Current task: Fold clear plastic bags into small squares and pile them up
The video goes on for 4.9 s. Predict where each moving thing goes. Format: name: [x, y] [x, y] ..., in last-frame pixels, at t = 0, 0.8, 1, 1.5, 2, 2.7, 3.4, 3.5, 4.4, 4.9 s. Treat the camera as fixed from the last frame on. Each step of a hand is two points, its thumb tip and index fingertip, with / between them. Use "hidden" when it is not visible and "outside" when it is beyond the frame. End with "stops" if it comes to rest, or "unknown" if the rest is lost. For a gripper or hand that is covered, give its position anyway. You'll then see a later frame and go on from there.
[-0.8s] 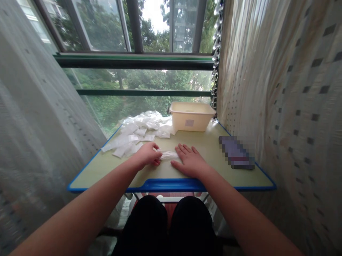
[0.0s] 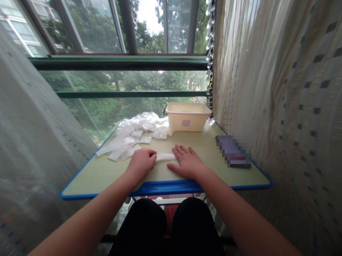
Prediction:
clear plastic bag: [166, 156] [166, 157] [166, 157] [169, 158] [173, 156] [173, 158] [172, 154] [173, 154] [174, 155] [171, 157]
left hand: [156, 155]/[158, 156] [158, 155]/[157, 162] [158, 156]/[157, 161] [159, 155]/[160, 155] [167, 155]/[171, 150] [167, 158]/[162, 160] [165, 153]/[165, 151] [165, 151]/[165, 150] [170, 156]/[169, 158] [169, 158]/[169, 159]

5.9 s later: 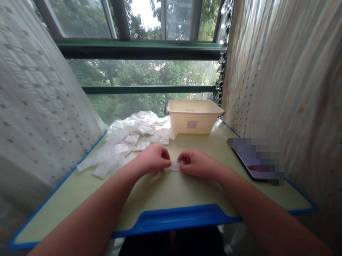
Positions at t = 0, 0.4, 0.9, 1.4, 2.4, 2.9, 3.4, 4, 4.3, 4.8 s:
clear plastic bag: [174, 166] [175, 156] [178, 152] [177, 152] [178, 160] [180, 167] [181, 167] [174, 162] [174, 163] [176, 166]
left hand: [171, 164]/[170, 164] [171, 152]/[170, 155] [179, 155]/[180, 159] [176, 152]/[177, 158] [180, 155]/[179, 160] [180, 164]/[183, 167] [180, 163]/[179, 159] [176, 157]/[177, 156] [175, 159]/[176, 160] [169, 169]/[177, 172]
right hand: [183, 167]/[177, 163] [182, 158]/[179, 156] [184, 152]/[182, 155] [177, 154]/[172, 153] [181, 156]/[183, 162] [182, 159]/[194, 164] [190, 153]/[197, 158] [180, 167]/[174, 164] [180, 167]/[172, 165] [183, 172]/[175, 171]

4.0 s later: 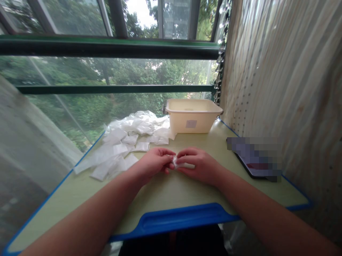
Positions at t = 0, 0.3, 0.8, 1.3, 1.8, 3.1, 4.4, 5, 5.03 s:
clear plastic bag: [175, 162] [175, 164] [177, 167] [178, 170] stops
left hand: [177, 158]/[178, 157] [175, 160]/[177, 160] [170, 170]/[177, 173] [173, 171]/[177, 172] [176, 165]/[177, 167] [179, 169]/[176, 167] stops
right hand: [181, 168]/[175, 165] [181, 167]/[173, 165] [184, 172]/[176, 171] [186, 169]/[176, 168] [182, 169]/[181, 165] [188, 170]/[179, 167] [182, 173]/[181, 173] [187, 180]/[178, 179] [187, 180]/[178, 178]

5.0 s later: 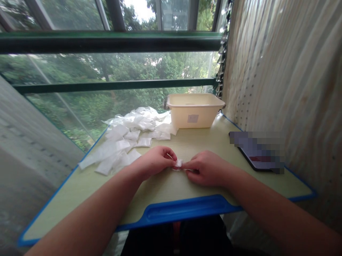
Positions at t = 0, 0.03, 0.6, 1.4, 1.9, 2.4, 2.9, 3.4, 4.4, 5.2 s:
left hand: [180, 165]/[177, 163] [179, 164]/[177, 163] [179, 165]/[178, 156] [174, 167]/[175, 163] [173, 170]/[175, 171] [175, 168]/[173, 169] [172, 170]/[169, 170] [171, 170]/[169, 170] [171, 171]/[170, 168] [170, 173]/[172, 159]
right hand: [189, 173]/[180, 172] [189, 173]/[181, 172] [186, 168]/[178, 167] [183, 169]/[176, 169] [184, 171]/[175, 170] [181, 169]/[175, 165] [176, 168]/[175, 167] [178, 167]/[175, 161] [176, 170]/[176, 167] [178, 166]/[175, 159]

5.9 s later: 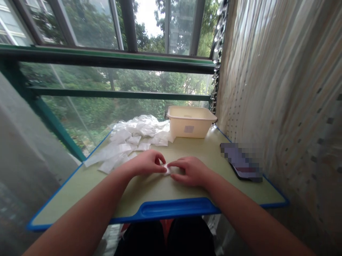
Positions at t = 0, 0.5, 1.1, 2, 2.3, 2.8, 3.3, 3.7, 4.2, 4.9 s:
clear plastic bag: [167, 170] [168, 168] [174, 155] [175, 152] [185, 133] [187, 102] [188, 117] hidden hidden hidden
left hand: [168, 170]/[166, 167] [167, 171]/[164, 167] [174, 154]/[173, 154] [175, 152]/[176, 155] [186, 132]/[184, 137] [188, 101]/[185, 104] [187, 116]/[186, 116] [181, 115]/[180, 115] [184, 106]/[182, 108] [115, 133]/[116, 131]
right hand: [174, 174]/[168, 165] [171, 166]/[171, 166] [177, 154]/[177, 157] [181, 154]/[179, 155] [191, 134]/[190, 140] [203, 105]/[201, 110] [204, 99]/[206, 107] [213, 77]/[215, 91] [207, 85]/[208, 95] [145, 141]/[144, 140]

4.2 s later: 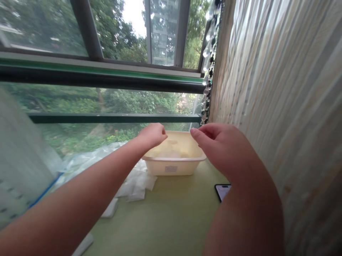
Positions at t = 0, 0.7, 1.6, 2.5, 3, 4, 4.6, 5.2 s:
clear plastic bag: hidden [66, 248] outside outside outside outside outside outside
left hand: [166, 138]/[163, 138] [13, 236]/[27, 219] outside/[33, 252] outside/[78, 240] outside outside outside/[54, 239] outside/[53, 245]
right hand: [193, 131]/[196, 141] outside/[81, 238] outside outside outside/[78, 241] outside outside outside

